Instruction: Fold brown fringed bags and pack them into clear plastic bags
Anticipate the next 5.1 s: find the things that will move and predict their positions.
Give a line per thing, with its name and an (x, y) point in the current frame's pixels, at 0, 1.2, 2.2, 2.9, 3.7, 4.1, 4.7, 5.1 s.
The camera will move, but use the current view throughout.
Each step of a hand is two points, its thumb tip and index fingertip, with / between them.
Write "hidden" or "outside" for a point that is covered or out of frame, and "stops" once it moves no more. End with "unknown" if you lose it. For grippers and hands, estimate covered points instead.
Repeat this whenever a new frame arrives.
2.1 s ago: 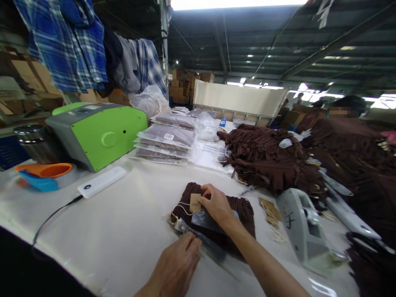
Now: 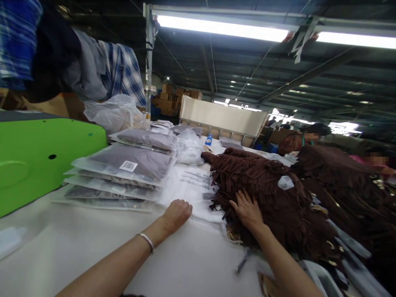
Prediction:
clear plastic bag: (192, 191) (183, 213) (188, 228) (190, 240) (200, 250) (200, 251) (188, 261) (200, 271)
left hand: (185, 210)/(187, 214) (179, 260)/(178, 255) (179, 264)/(180, 256) (133, 235)/(136, 226) (146, 241)/(153, 233) (145, 240)/(149, 234) (149, 245)/(154, 234) (142, 254)/(152, 234)
right hand: (232, 202)/(236, 193) (194, 263)/(199, 254) (201, 264)/(202, 261) (260, 274)/(258, 269) outside outside outside (159, 263)/(158, 238)

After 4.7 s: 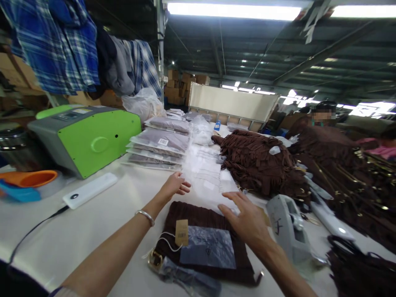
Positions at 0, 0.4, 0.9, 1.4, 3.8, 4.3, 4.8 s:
folded brown fringed bag with tag: (203, 245) (203, 245) (203, 245) (203, 245) hidden hidden (206, 219)
clear plastic bag: (207, 188) (215, 189) (213, 187) (203, 183) hidden hidden (207, 220)
left hand: (185, 179)/(187, 176) (184, 180)/(187, 174) (182, 181)/(185, 175) (172, 183)/(171, 175) unknown
right hand: (224, 203)/(222, 196) (194, 184)/(191, 175) (193, 183)/(193, 179) (241, 193)/(241, 193) unknown

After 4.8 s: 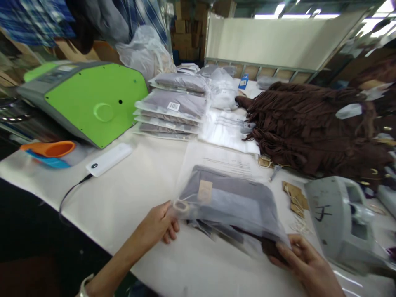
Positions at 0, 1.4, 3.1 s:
folded brown fringed bag with tag: (230, 209) (208, 215) (214, 241)
clear plastic bag: (228, 198) (210, 201) (212, 236)
left hand: (183, 210)/(180, 220) (251, 224)/(252, 220) (187, 243)/(195, 237)
right hand: (279, 241)/(284, 245) (287, 246)/(283, 247) (208, 283)/(201, 265)

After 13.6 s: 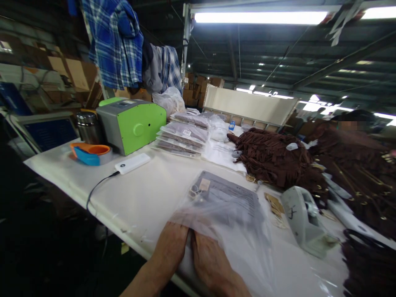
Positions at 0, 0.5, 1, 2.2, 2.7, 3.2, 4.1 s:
left hand: (183, 229)/(193, 216) (185, 230)/(191, 212) (181, 228)/(184, 226) unknown
right hand: (195, 240)/(188, 220) (194, 234)/(187, 227) (272, 294)/(259, 279) (232, 250)/(223, 242) (224, 227)/(227, 204) (263, 274)/(250, 248) (296, 288)/(281, 263)

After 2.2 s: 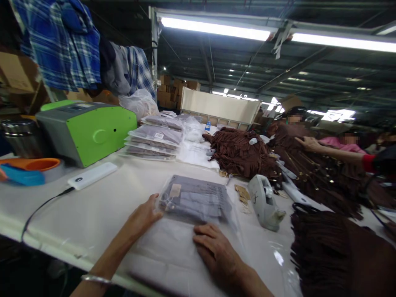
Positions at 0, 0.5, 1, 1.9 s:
right hand: (200, 246)/(192, 241) (196, 226)/(199, 203) (230, 261)/(219, 240) (257, 265)/(245, 247)

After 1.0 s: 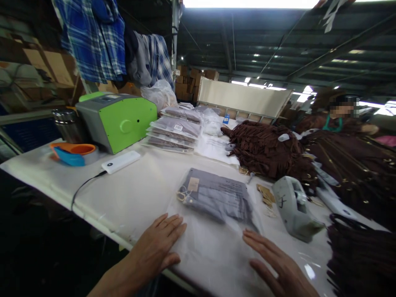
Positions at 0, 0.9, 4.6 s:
left hand: (172, 252)/(185, 227) (168, 219)/(167, 218) unknown
right hand: (251, 262)/(239, 239) (282, 273)/(269, 251) (269, 286)/(265, 280)

